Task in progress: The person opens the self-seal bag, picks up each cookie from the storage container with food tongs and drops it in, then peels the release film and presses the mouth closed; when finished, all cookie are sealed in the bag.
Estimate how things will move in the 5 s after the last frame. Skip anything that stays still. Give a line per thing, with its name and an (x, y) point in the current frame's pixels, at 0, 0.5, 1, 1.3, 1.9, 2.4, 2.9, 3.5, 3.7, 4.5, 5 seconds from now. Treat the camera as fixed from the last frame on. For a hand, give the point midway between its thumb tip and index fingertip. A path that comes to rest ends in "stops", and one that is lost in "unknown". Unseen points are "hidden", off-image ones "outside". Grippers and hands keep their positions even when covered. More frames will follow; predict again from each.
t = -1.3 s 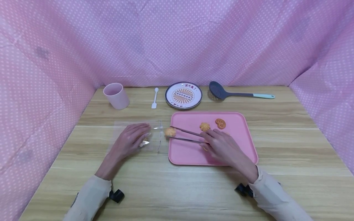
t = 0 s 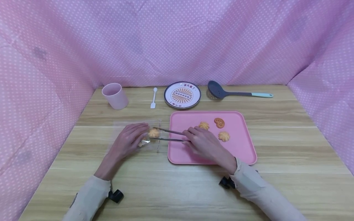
metal food tongs: (174, 136) (169, 136) (165, 137) (163, 137) (168, 137) (184, 134) (200, 132) (214, 132) (218, 133) (223, 135) (223, 135)
flower-shaped butter cookie: (154, 133) (149, 134) (146, 134) (145, 135) hidden hidden hidden hidden hidden hidden hidden
right hand: (182, 140) (175, 140) (169, 140) (168, 141) (173, 141) (191, 139) (210, 137) (225, 139) (228, 140) (234, 143) (234, 143)

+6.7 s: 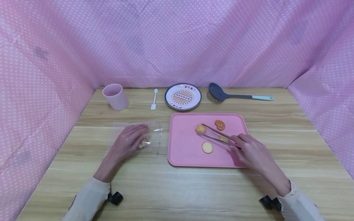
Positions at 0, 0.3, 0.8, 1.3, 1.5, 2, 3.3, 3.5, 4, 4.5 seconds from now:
metal food tongs: (220, 137) (215, 136) (206, 136) (198, 136) (194, 137) (184, 137) (166, 141) (165, 141) (163, 142) (170, 140)
flower-shaped butter cookie: (201, 129) (197, 129) (186, 130) (177, 131) (174, 131) (164, 133) (144, 140) (143, 141) (142, 142) (141, 145)
right hand: (231, 145) (227, 145) (217, 143) (208, 142) (204, 142) (193, 142) (172, 143) (171, 143) (169, 143) (178, 142)

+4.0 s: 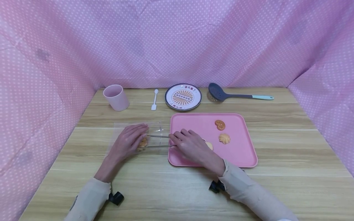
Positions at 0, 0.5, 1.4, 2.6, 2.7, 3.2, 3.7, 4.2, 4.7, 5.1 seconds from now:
metal food tongs: (163, 142) (170, 140) (204, 134) (232, 133) (234, 134) (238, 134) stops
right hand: (169, 143) (178, 142) (216, 139) (245, 142) (247, 142) (251, 143) stops

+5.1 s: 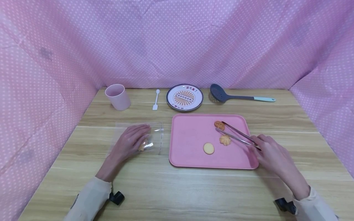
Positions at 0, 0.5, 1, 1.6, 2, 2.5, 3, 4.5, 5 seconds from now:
metal food tongs: (239, 136) (233, 135) (222, 135) (212, 136) (207, 136) (200, 137) (192, 138) (173, 137) (171, 136)
brown pretzel-shaped cookie: (220, 125) (214, 125) (203, 126) (192, 128) (187, 129) (180, 130) (172, 132) (153, 132) (151, 132)
right hand: (251, 144) (246, 144) (234, 144) (224, 143) (218, 143) (211, 143) (202, 144) (180, 140) (177, 140)

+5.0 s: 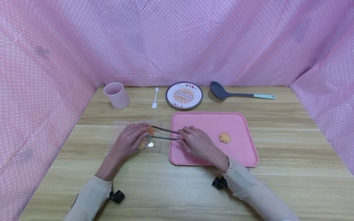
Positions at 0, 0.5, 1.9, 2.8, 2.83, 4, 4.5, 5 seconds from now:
metal food tongs: (171, 135) (170, 135) (191, 136) (219, 137) (220, 137) (248, 145) stops
right hand: (176, 139) (175, 139) (200, 142) (231, 144) (232, 145) (262, 154) stops

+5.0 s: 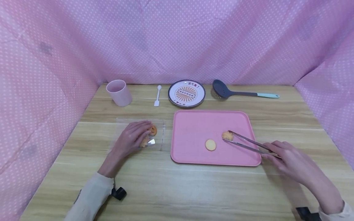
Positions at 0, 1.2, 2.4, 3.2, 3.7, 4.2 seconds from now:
metal food tongs: (251, 145) (241, 141) (220, 136) (208, 135) (201, 135) (194, 134)
flower-shaped butter cookie: (227, 136) (217, 132) (196, 131) (186, 129) (178, 130) (171, 131)
right hand: (264, 153) (254, 148) (231, 142) (219, 139) (212, 139) (203, 138)

